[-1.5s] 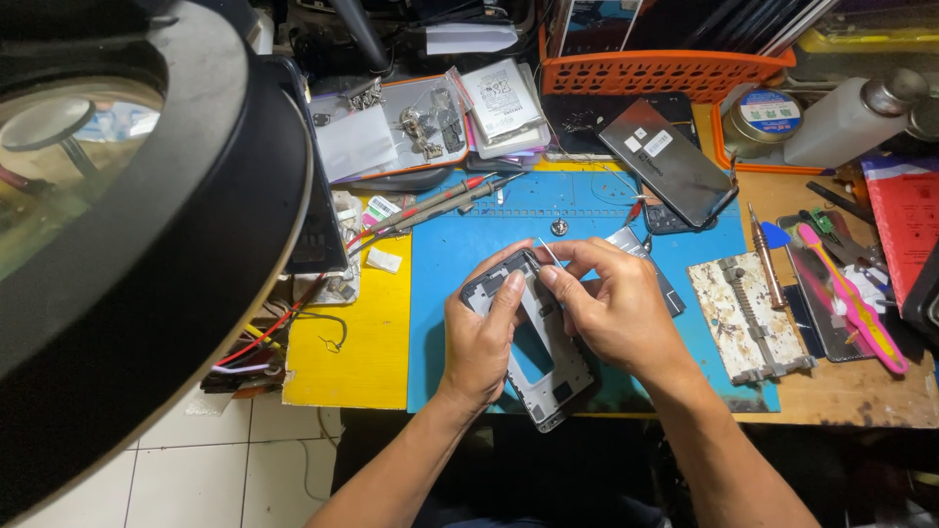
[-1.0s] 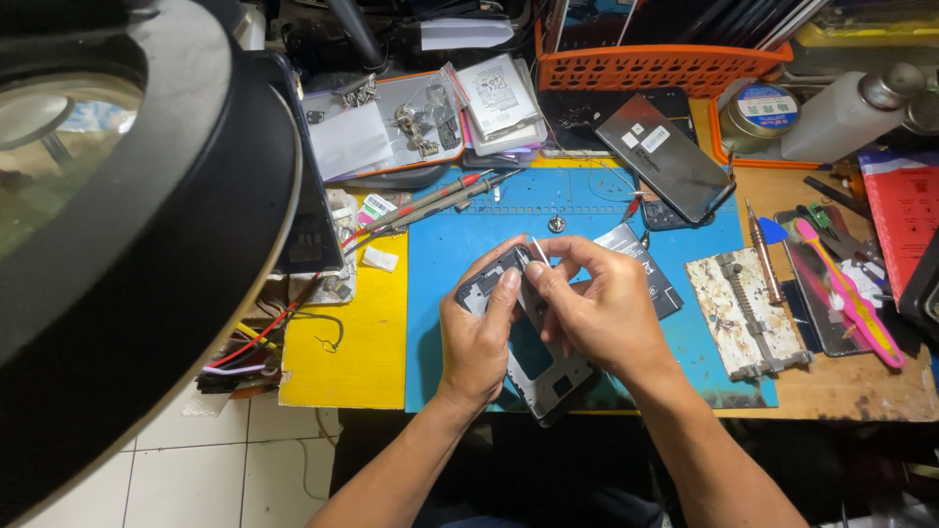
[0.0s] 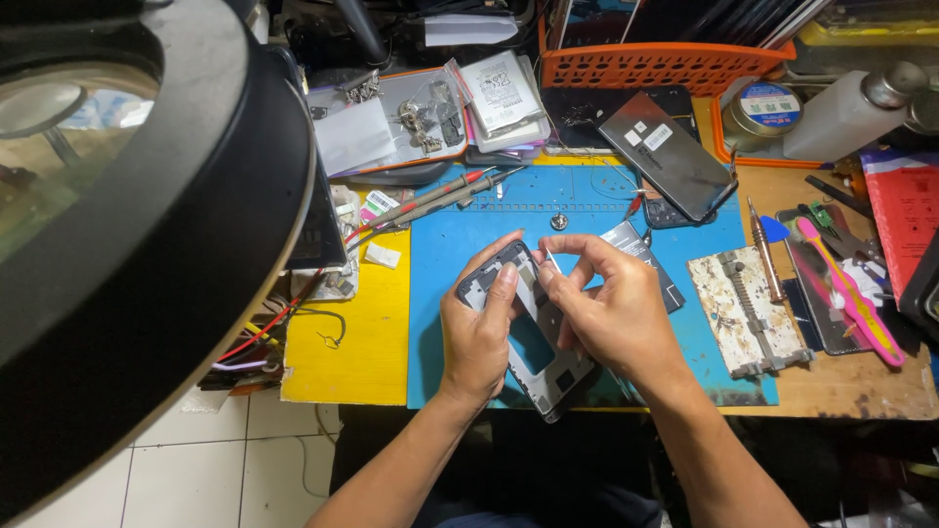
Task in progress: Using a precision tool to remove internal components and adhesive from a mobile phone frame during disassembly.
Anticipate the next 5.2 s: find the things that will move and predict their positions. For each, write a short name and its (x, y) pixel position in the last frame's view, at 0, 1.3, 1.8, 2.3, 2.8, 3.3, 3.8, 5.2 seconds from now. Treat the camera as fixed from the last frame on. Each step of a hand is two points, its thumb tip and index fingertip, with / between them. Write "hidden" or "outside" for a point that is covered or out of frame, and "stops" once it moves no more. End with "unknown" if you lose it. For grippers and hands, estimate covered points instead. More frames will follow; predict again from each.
thin metal precision tool: (575, 305) (591, 299) (633, 371) (633, 371) (626, 364) (628, 367) (620, 347) (617, 348)
right hand: (543, 276)/(542, 250) (562, 287)/(558, 274) (599, 359)/(603, 356) (602, 359)/(601, 352) (590, 352)/(589, 339) (604, 355)/(593, 337) (592, 330)/(583, 314) (590, 338)/(579, 319)

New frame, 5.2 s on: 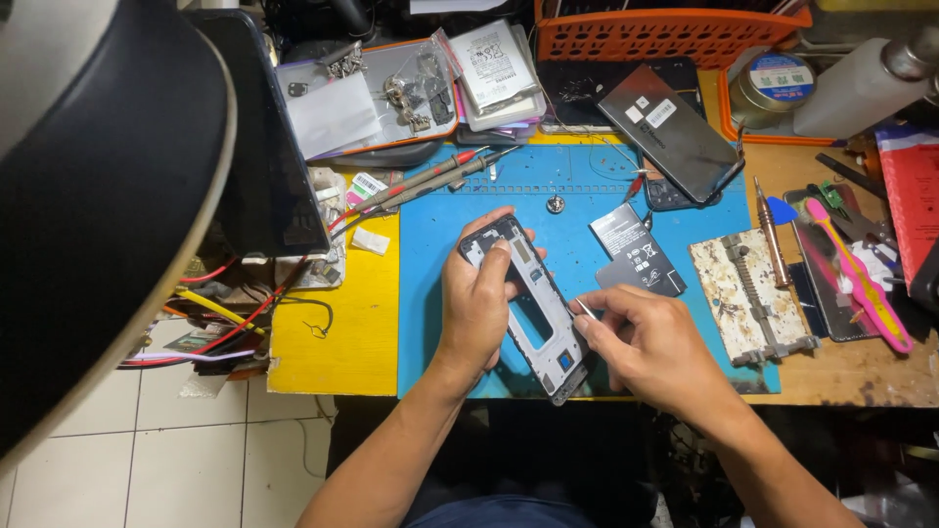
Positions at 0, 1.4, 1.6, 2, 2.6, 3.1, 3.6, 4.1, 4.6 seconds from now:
gray and black phone midframe: (525, 308) (524, 305) (523, 307) (519, 307) (505, 299) (510, 310) (501, 317) stops
thin metal precision tool: (615, 337) (630, 355) (614, 328) (652, 358) (652, 347) (660, 224) (599, 192) (581, 192) (584, 202)
left hand: (502, 248)/(512, 214) (502, 247)/(512, 212) (501, 248)/(511, 214) (497, 247)/(506, 213) (489, 230)/(470, 222) (501, 238)/(493, 223) (501, 245)/(497, 229) (501, 244)/(497, 229) (498, 238)/(497, 227)
right hand: (586, 327)/(576, 307) (601, 346)/(594, 336) (576, 316)/(572, 308) (630, 344)/(624, 310) (655, 323)/(646, 248) (578, 250)/(599, 212) (546, 221)/(558, 208) (542, 220)/(558, 202) (548, 227)/(561, 213)

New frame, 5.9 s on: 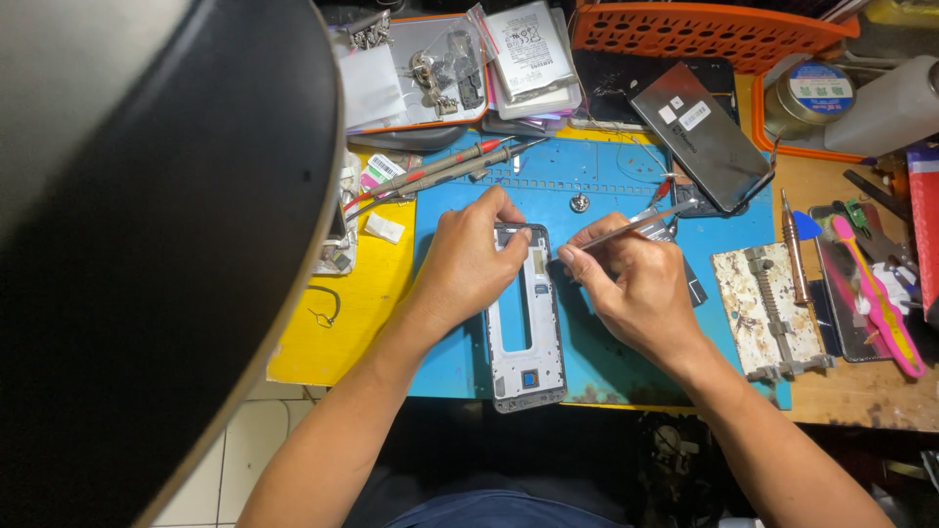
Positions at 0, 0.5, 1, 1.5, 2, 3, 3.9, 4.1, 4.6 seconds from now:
gray and black phone midframe: (521, 317) (520, 316) (522, 312) (521, 311) (521, 310) (520, 269) (525, 272) (520, 281) (505, 286)
thin metal precision tool: (622, 232) (627, 266) (624, 277) (633, 314) (642, 369) (663, 308) (652, 310) (653, 314) (650, 276)
left hand: (519, 231)/(520, 222) (518, 231)/(519, 221) (510, 221)/(514, 219) (511, 223)/(514, 216) (520, 220)/(513, 227) (498, 180)/(498, 173) (489, 191)/(517, 172) (442, 219)/(519, 185) (406, 257)/(469, 193)
right hand: (568, 251)/(571, 254) (568, 272)/(572, 277) (567, 290)/(575, 294) (572, 321)/(579, 327) (583, 378)/(589, 379) (607, 309)/(632, 298) (601, 316)/(616, 308) (599, 324)/(613, 321) (600, 292)/(615, 287)

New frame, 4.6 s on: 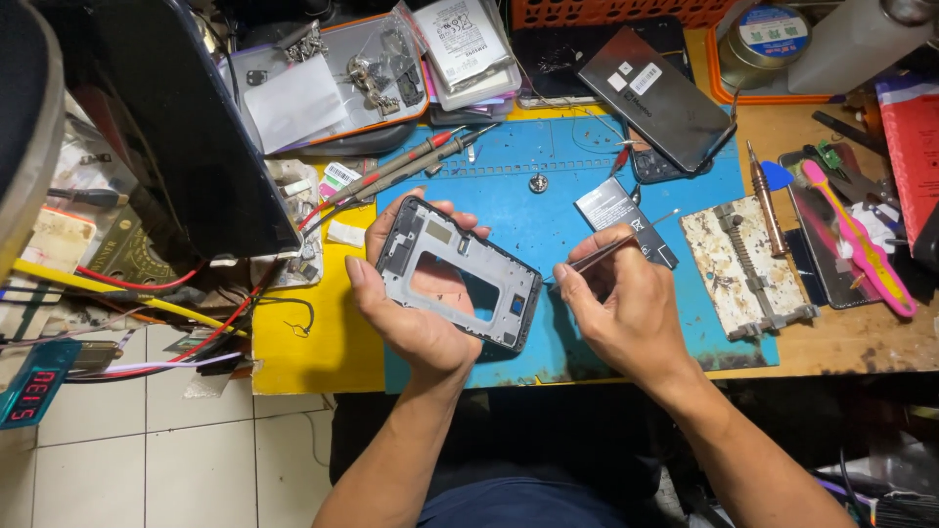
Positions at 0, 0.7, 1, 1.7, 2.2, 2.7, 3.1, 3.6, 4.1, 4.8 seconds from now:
gray and black phone midframe: (459, 277) (460, 290) (463, 290) (463, 290) (463, 291) (467, 275) (461, 279) (468, 296) (467, 308) (464, 303)
thin metal precision tool: (612, 248) (603, 249) (603, 252) (600, 254) (588, 276) (598, 252) (602, 221) (601, 248) (600, 248) (593, 260)
left hand: (352, 261)/(412, 191) (364, 297)/(410, 213) (364, 299)/(413, 217) (363, 302)/(412, 220) (361, 300)/(407, 219) (373, 293)/(400, 204) (369, 303)/(385, 226) (385, 342)/(400, 277) (389, 366)/(401, 312) (384, 351)/(395, 298)
right hand: (564, 270)/(579, 264) (559, 279)/(571, 266) (556, 285)/(568, 272) (555, 289)/(565, 275) (546, 319)/(554, 302) (554, 284)/(563, 269) (555, 254)/(563, 242) (552, 278)/(562, 264) stops

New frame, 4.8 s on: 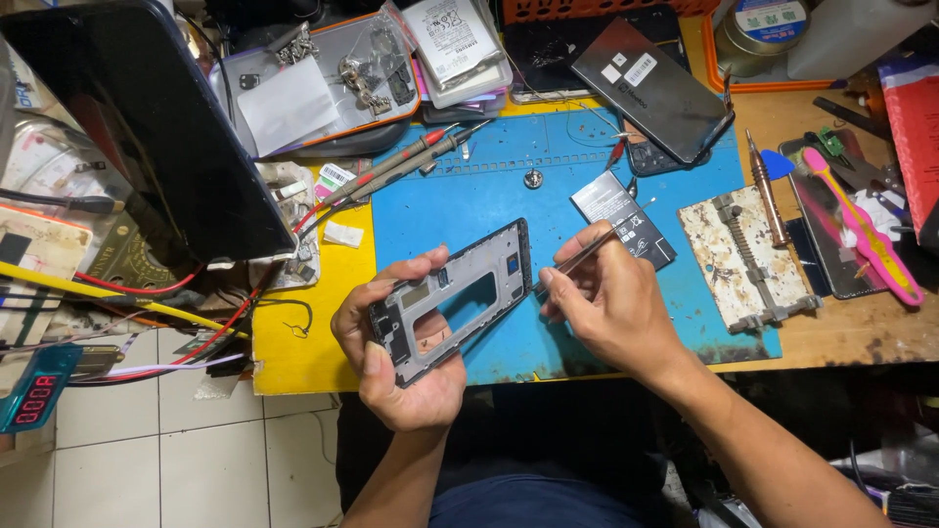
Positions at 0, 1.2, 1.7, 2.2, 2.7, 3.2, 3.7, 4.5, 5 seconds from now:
gray and black phone midframe: (453, 301) (451, 271) (454, 260) (463, 253) (459, 263) (458, 291) (454, 298) (465, 294) (474, 294)
thin metal precision tool: (587, 254) (600, 178) (595, 190) (594, 171) (582, 218) (584, 244) (584, 247) (599, 212) (605, 202)
left hand: (374, 350)/(384, 297) (374, 293)/(390, 226) (372, 262)/(395, 199) (384, 250)/(411, 184) (379, 272)/(404, 202) (381, 328)/(398, 264) (385, 359)/(380, 285) (425, 381)/(391, 337) (445, 370)/(409, 331)
right hand: (546, 276)/(561, 263) (550, 213)/(562, 197) (544, 209)/(556, 197) (548, 201)/(557, 187) (548, 247)/(553, 233) (543, 276)/(550, 261) (541, 283)/(549, 267) (543, 241)/(562, 228) (553, 229)/(572, 218)

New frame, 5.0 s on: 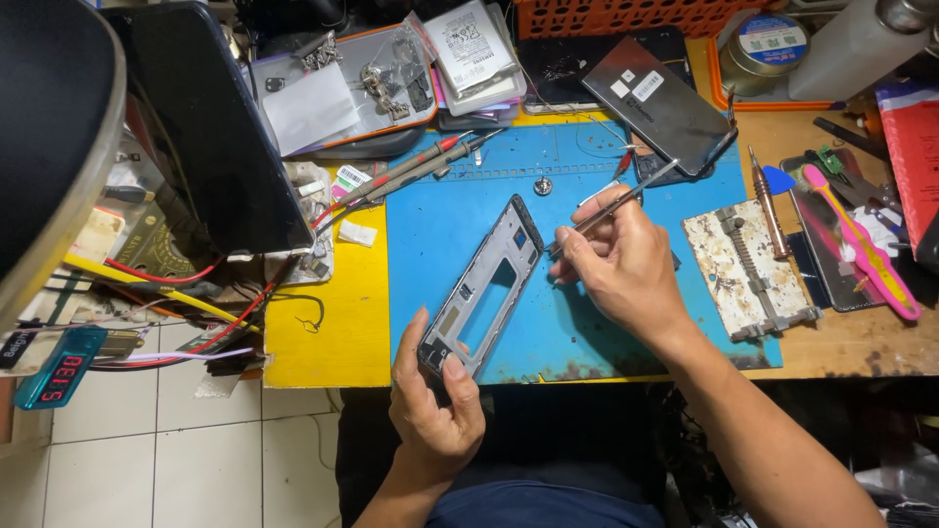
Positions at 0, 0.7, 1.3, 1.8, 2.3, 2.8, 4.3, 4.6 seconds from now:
gray and black phone midframe: (483, 292) (500, 303) (495, 306) (499, 307) (498, 303) (484, 289) (486, 280) (485, 281)
thin metal precision tool: (610, 208) (594, 198) (592, 196) (587, 210) (588, 205) (580, 175) (560, 186) (559, 188)
left hand: (452, 365)/(418, 325) (492, 387)/(457, 344) (489, 387)/(452, 342) (491, 389)/(454, 345) (489, 386)/(454, 343) (477, 373)/(440, 324) (478, 354)/(453, 302) (477, 355)/(451, 303)
right hand: (560, 233)/(578, 223) (551, 229)/(566, 217) (551, 233)/(564, 219) (545, 246)/(558, 234) (546, 242)/(557, 230) (539, 210)/(551, 196) (523, 227)/(533, 215) (523, 231)/(532, 217)

